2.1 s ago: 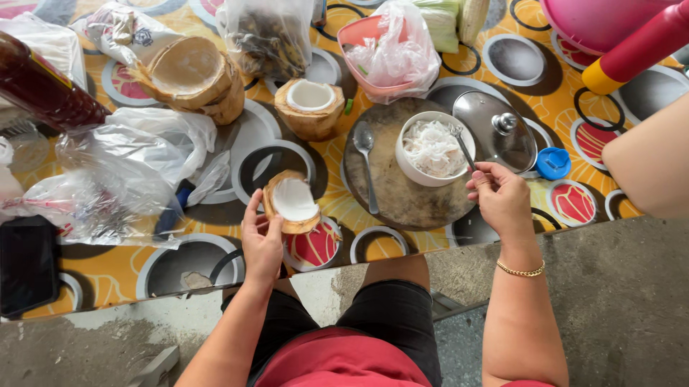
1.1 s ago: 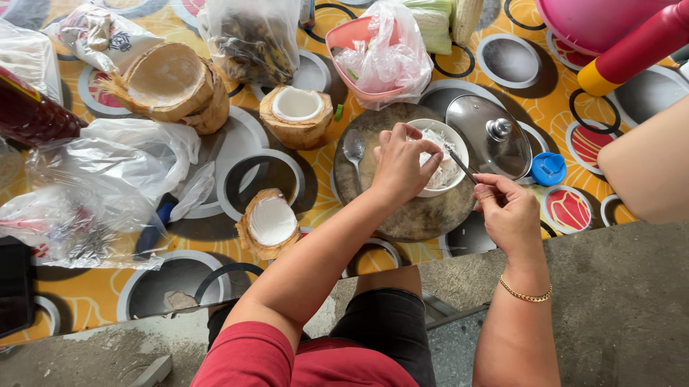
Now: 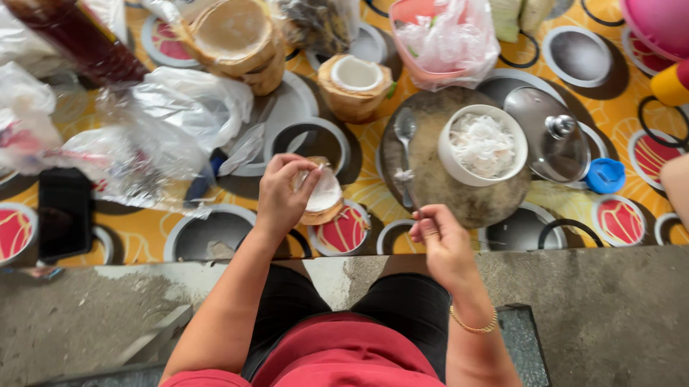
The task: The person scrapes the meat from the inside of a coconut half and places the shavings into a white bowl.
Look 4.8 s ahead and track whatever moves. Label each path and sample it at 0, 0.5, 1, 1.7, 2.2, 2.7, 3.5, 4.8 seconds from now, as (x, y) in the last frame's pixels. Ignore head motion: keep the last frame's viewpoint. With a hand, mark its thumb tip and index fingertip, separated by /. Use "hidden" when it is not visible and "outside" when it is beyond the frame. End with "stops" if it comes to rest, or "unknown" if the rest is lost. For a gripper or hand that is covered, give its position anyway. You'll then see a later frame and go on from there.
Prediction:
shallow coconut half: (322, 193) (322, 193) (322, 193) (321, 190) (324, 183) (327, 182) (330, 185) (323, 174)
metal coconut scraper: (415, 201) (433, 215) (444, 243) (334, 199) (328, 184) (325, 186) (344, 193) (332, 181)
left hand: (320, 172)/(315, 168) (447, 137)/(448, 128) (500, 162)/(501, 143) (346, 225)/(284, 172) (337, 204)/(293, 164) (337, 211)/(302, 162) (351, 222)/(303, 158) (330, 197)/(298, 160)
right hand: (423, 216)/(416, 217) (433, 230)/(427, 225) (446, 257)/(439, 254) (348, 218)/(333, 193) (338, 212)/(329, 176) (341, 220)/(329, 181) (347, 206)/(355, 201) (337, 200)/(342, 192)

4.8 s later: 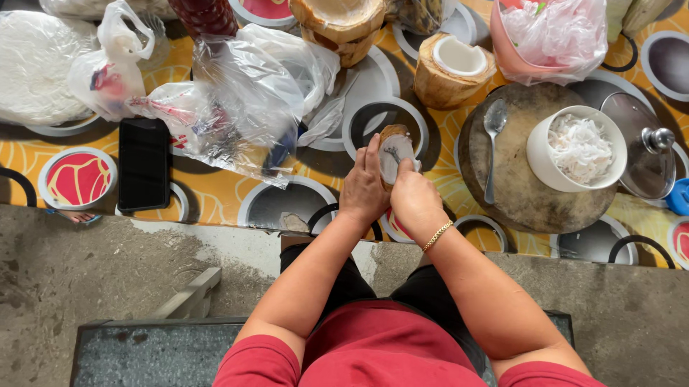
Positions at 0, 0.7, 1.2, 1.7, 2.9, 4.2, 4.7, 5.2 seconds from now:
metal coconut scraper: (398, 161) (404, 170) (395, 153) (389, 168) (404, 153) (386, 172) (393, 185) (390, 160)
left hand: (396, 178)/(373, 135) (407, 197)/(369, 127) (386, 175)/(372, 131) (400, 194)/(369, 127) (411, 186)/(363, 135) (396, 178)/(365, 134) (384, 192)/(371, 130) (393, 193)/(365, 132)
right hand: (402, 181)/(406, 174) (414, 189)/(419, 180) (395, 184)/(402, 169) (402, 190)/(403, 182) (409, 168)/(415, 163) (396, 188)/(401, 184) (407, 190)/(410, 193) (398, 174)/(404, 171)

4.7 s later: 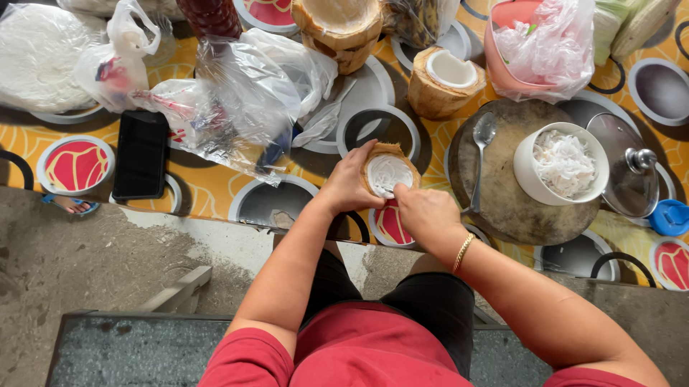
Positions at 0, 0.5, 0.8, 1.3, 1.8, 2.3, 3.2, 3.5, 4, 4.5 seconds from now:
shallow coconut half: (390, 173) (388, 169) (390, 171) (390, 173) (385, 165) (386, 161) (389, 157) stops
metal coconut scraper: (392, 192) (390, 168) (382, 172) (387, 194) (392, 158) (384, 176) (385, 168) (387, 169) (393, 176) (407, 160)
left hand: (382, 200)/(373, 137) (391, 200)/(366, 139) (389, 195)/(371, 139) (389, 201)/(372, 139) (396, 194)/(361, 135) (393, 182)/(361, 134) (391, 181)/(362, 135) (394, 186)/(364, 135) stops
right hand: (405, 199)/(408, 201) (397, 183)/(403, 180) (390, 189)/(397, 186) (399, 204)/(403, 204) (401, 171)/(406, 171) (393, 193)/(398, 189) (394, 181)/(398, 176) (395, 183)/(400, 181) (404, 188)/(407, 188) (426, 169)/(414, 153)

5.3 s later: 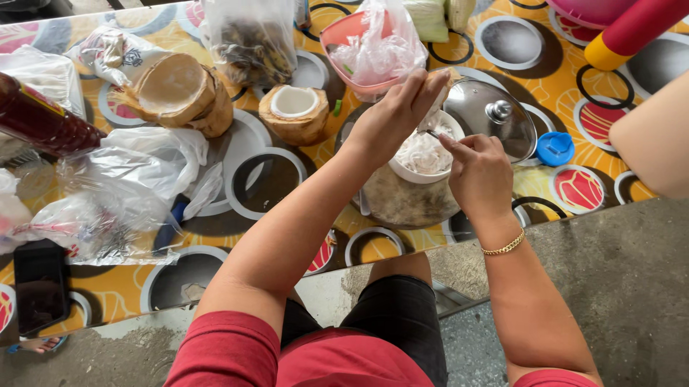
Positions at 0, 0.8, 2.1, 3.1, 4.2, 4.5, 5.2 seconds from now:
shallow coconut half: (433, 99) (386, 87) (275, 203) (284, 206) (295, 187) (294, 186) (294, 181)
metal coconut scraper: (436, 135) (441, 140) (294, 195) (299, 209) (292, 197) (305, 206) (293, 191)
left hand: (405, 107)/(440, 67) (379, 128)/(363, 54) (306, 233)/(232, 198) (306, 232)/(240, 197) (305, 208)/(266, 182) (309, 218)/(267, 182) (298, 201)/(271, 184)
right hand: (457, 150)/(440, 137) (453, 150)/(445, 132) (309, 205)/(303, 194) (304, 219)/(313, 217) (306, 214)/(311, 209) (318, 216)/(325, 212) (297, 216)/(310, 204)

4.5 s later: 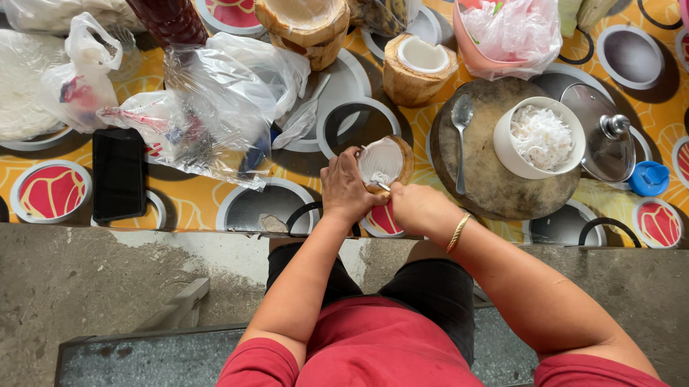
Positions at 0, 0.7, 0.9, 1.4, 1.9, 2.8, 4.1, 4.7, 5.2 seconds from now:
metal coconut scraper: (385, 187) (377, 168) (378, 175) (395, 189) (382, 165) (382, 186) (402, 177) (385, 166) (377, 166)
left hand: (388, 201)/(357, 151) (381, 180)/(360, 154) (387, 181)/(360, 154) (391, 204)/(365, 151) (383, 190)/(362, 155) (385, 206)/(360, 153) (386, 209)/(356, 127) (388, 184)/(349, 139) (377, 189)/(353, 141)
right hand: (398, 201)/(402, 199) (376, 195)/(389, 185) (386, 201)/(391, 188) (409, 195)/(408, 191) (380, 196)/(392, 181) (397, 202)/(398, 197) (409, 193)/(408, 176) (387, 181)/(395, 180) (378, 199)/(388, 183)

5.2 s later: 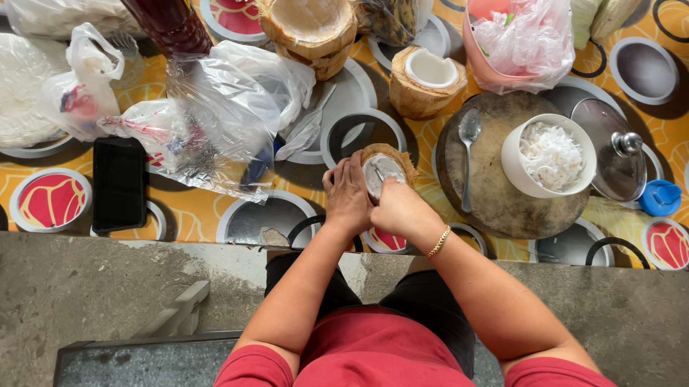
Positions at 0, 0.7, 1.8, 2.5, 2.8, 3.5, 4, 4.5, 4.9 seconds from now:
metal coconut scraper: (381, 175) (395, 177) (380, 190) (394, 179) (400, 191) (382, 172) (378, 186) (396, 179) (390, 185)
left hand: (381, 199)/(357, 150) (391, 219)/(356, 142) (391, 221)/(360, 148) (392, 221)/(359, 141) (393, 217)/(366, 141) (383, 204)/(362, 145) (384, 210)/(361, 144) (390, 213)/(361, 143) (380, 213)/(360, 138)
right hand: (382, 208)/(392, 192) (403, 207)/(409, 192) (403, 219)/(399, 202) (403, 207)/(404, 198) (407, 218)/(411, 212) (384, 193)/(393, 188) (387, 198)/(391, 199) (412, 186)/(416, 185) (404, 197)/(389, 180)

